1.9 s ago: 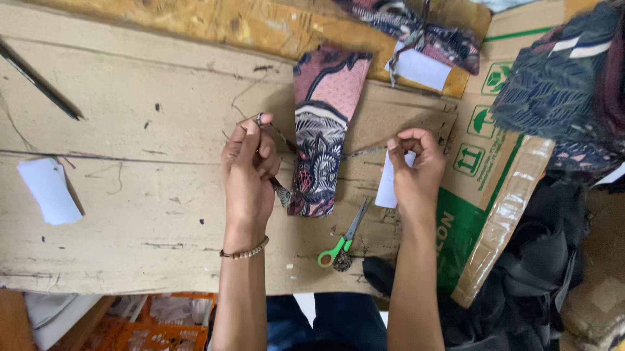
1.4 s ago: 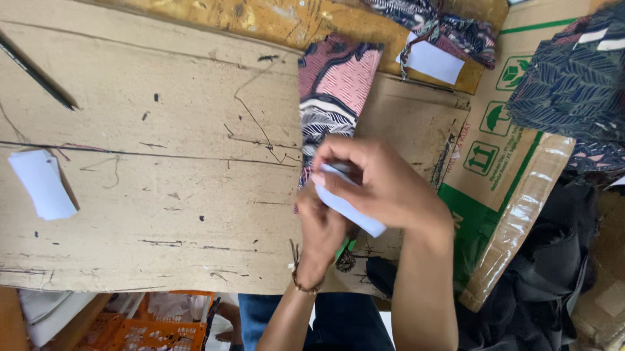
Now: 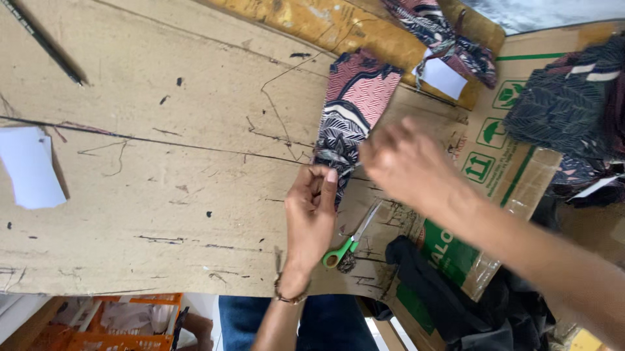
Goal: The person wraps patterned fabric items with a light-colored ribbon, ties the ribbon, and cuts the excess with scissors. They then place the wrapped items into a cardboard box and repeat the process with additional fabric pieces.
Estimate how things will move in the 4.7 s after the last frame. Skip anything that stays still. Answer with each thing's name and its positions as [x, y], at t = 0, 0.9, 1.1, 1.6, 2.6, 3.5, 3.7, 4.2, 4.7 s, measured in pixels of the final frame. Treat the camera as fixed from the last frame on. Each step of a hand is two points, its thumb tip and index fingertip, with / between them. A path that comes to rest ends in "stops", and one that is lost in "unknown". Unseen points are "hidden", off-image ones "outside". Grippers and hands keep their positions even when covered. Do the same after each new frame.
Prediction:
pink and navy patterned fabric bundle: [349, 127] [369, 131] [369, 134] [363, 131] [350, 133] [333, 121] [322, 160] [259, 188] [259, 188]
pink and navy fabric bundle with tag: [441, 39] [441, 39] [441, 39] [441, 39] [441, 39] [501, 27] [341, 158] [256, 181] [256, 181]
white paper tag: [337, 188] [413, 205] [395, 172] [368, 164] [380, 186] hidden hidden hidden hidden
thin dark fabric tie strip: [347, 169] [384, 181] [385, 165] [342, 151] [353, 160] hidden hidden hidden hidden
left hand: [334, 174]/[335, 179] [373, 168]/[374, 162] [368, 184]/[381, 173] [362, 173]/[359, 145] [344, 193]/[355, 171] [355, 174]/[312, 155] [309, 207]/[276, 171] outside outside
right hand: [391, 150]/[378, 139] [399, 194]/[402, 190] [386, 182]/[384, 171] [377, 183]/[365, 126] [365, 184]/[366, 159] [473, 86]/[490, 80] [328, 190]/[359, 145] outside unknown

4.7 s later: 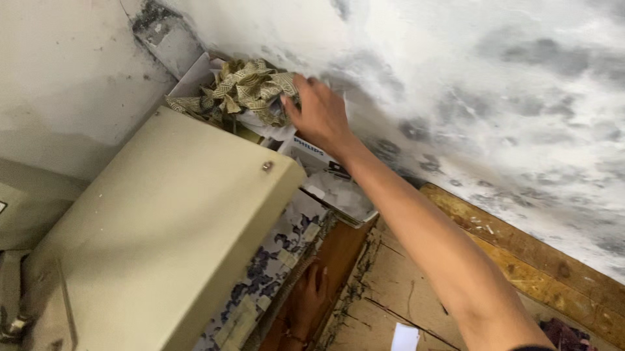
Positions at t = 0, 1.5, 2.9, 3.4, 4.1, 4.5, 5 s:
cream patterned ribbon: hidden hidden outside outside outside outside [531, 350]
long cream patterned ribbon: hidden hidden hidden hidden [610, 264] [550, 267] [550, 267]
left hand: [324, 269]/[317, 259] [332, 263]/[325, 255] outside outside outside outside [502, 314]/[480, 297]

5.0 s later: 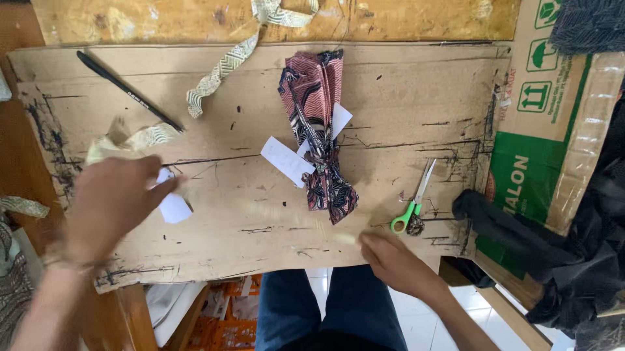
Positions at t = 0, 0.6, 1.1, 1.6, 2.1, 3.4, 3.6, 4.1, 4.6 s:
pink and navy patterned fabric bundle: [318, 137] [341, 108] [359, 194] [332, 185] [332, 185] [332, 185] [335, 187] [351, 182] [351, 182]
pink and navy fabric bundle with tag: [312, 133] [335, 104] [354, 191] [327, 183] [327, 183] [327, 183] [330, 184] [347, 181] [347, 181]
cream patterned ribbon: [234, 200] [231, 173] [223, 176] [211, 180] [187, 183] [230, 192] [232, 189] [236, 197] [241, 200]
left hand: [177, 188]/[151, 184] [306, 205]/[307, 191] [304, 185]/[303, 168] [303, 186]/[287, 197] [283, 191]/[275, 209] [314, 219]/[315, 227] [296, 228]/[295, 231] [330, 196]/[338, 199] [348, 194]/[350, 188]
right hand: [362, 251]/[368, 249] [319, 131]/[363, 74] [334, 192]/[398, 155] [369, 220]/[377, 207] [350, 259]/[342, 237] [349, 209]/[320, 187] [368, 185]/[346, 173] [362, 237]/[365, 231] [364, 181]/[351, 164]

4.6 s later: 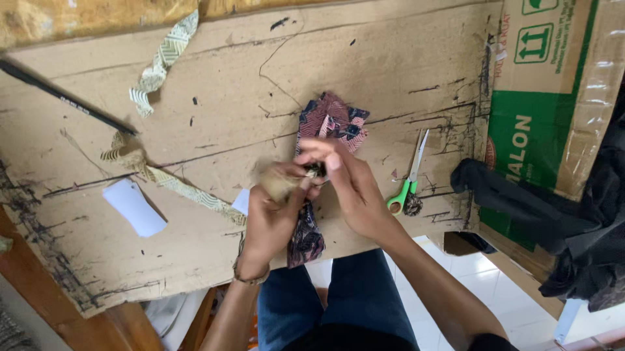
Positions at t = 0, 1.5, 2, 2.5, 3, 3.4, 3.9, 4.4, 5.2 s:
pink and navy patterned fabric bundle: [320, 166] [320, 166] [320, 166] [320, 166] [320, 166] [320, 166] [307, 168] [288, 288] [511, 174]
pink and navy fabric bundle with tag: [315, 164] [315, 164] [315, 164] [315, 164] [315, 164] [315, 164] [302, 165] [277, 292] [503, 169]
cream patterned ribbon: [190, 192] [185, 181] [222, 176] [247, 210] [219, 191] [136, 201] outside stops
green-handled scissors: [410, 178] [417, 182] [430, 186] [320, 255] [293, 238] [356, 199] [398, 145] [358, 39] [358, 39]
left hand: [307, 181]/[310, 174] [292, 198]/[283, 198] [279, 207]/[262, 211] [274, 218]/[262, 205] [269, 232]/[267, 225] [98, 207]/[68, 192] [312, 195]/[275, 153] outside/[327, 279] outside/[612, 105]
right hand: [320, 167]/[305, 149] [397, 215]/[413, 193] [408, 218]/[417, 201] [343, 289]/[294, 283] [312, 271]/[279, 266] [344, 231]/[357, 216] [382, 175]/[406, 155] outside/[301, 306] [486, 312]/[471, 193]

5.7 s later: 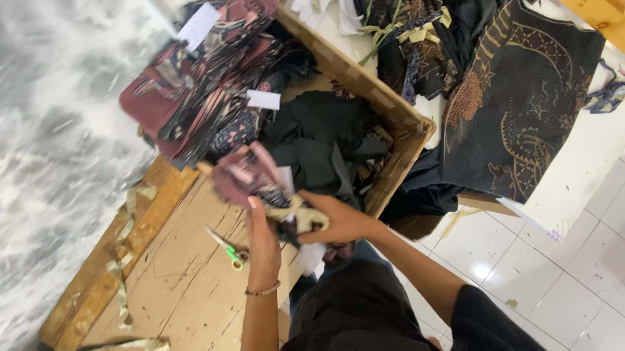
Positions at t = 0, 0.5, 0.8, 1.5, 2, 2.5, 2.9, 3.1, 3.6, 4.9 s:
pink and navy patterned fabric bundle: [273, 200] [473, 138] [454, 126] [344, 100] [341, 115] [337, 110] [343, 113] [357, 123] [357, 123] hidden
pink and navy fabric bundle with tag: [270, 200] [470, 136] [451, 124] [341, 97] [337, 112] [335, 108] [340, 110] [353, 122] [353, 122] hidden
green-handled scissors: [228, 250] [228, 250] [228, 250] [228, 250] [228, 250] [228, 250] [228, 250] [228, 250] hidden [248, 317]
stack of white paper tags: outside outside outside outside outside outside outside outside outside [217, 338]
pile of black fabric: [317, 146] [321, 163] [314, 183] [307, 192] [316, 182] [306, 182] stops
left hand: [257, 198]/[271, 192] [368, 156]/[366, 152] [326, 154]/[310, 156] [313, 150]/[285, 137] [325, 148]/[313, 135] [341, 143]/[331, 128] [348, 146]/[336, 124] [255, 127]/[246, 126] [200, 88]/[176, 107] [220, 344]/outside
right hand: [302, 244]/[300, 192] [452, 182]/[460, 153] [438, 176]/[444, 148] [349, 132]/[358, 100] [338, 143]/[343, 124] [350, 145]/[358, 123] [353, 155]/[365, 125] [375, 151]/[383, 132] [298, 236]/[293, 223] outside/[208, 349]

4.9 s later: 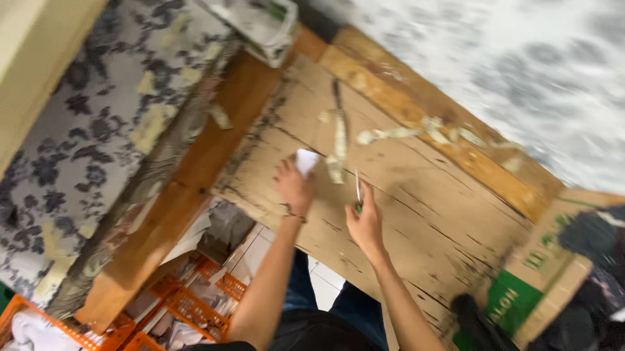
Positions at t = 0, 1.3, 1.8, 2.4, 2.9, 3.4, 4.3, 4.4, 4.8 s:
cream patterned ribbon: [339, 146] [339, 146] [339, 146] [339, 146] [339, 146] [339, 146] [366, 136] [375, 147] [274, 221]
long cream patterned ribbon: [430, 132] [430, 132] [430, 132] [430, 132] [430, 132] [430, 132] [468, 131] [465, 130] [417, 171]
green-handled scissors: [358, 198] [243, 92] stops
black pen: [337, 98] [332, 92] [347, 106] [237, 107] [239, 94] [239, 94] [239, 94] [239, 94] hidden
stack of white paper tags: [306, 162] [225, 79] [227, 84] [217, 86] [225, 99] [254, 92] stops
left hand: [312, 172]/[290, 155] [225, 85]/[223, 89] [241, 97]/[226, 87] [235, 122]/[229, 115] [240, 113]/[229, 96] [319, 134]/[307, 110] [382, 154]/[381, 158] [388, 158]/[390, 162] [269, 227]/[270, 228]
right hand: [352, 206]/[361, 183] [294, 93]/[303, 83] [324, 86]/[326, 82] [246, 108]/[240, 87] [248, 111]/[247, 91] [361, 137]/[392, 123] [412, 173]/[414, 161] [405, 182]/[406, 170] [388, 191]/[392, 179]

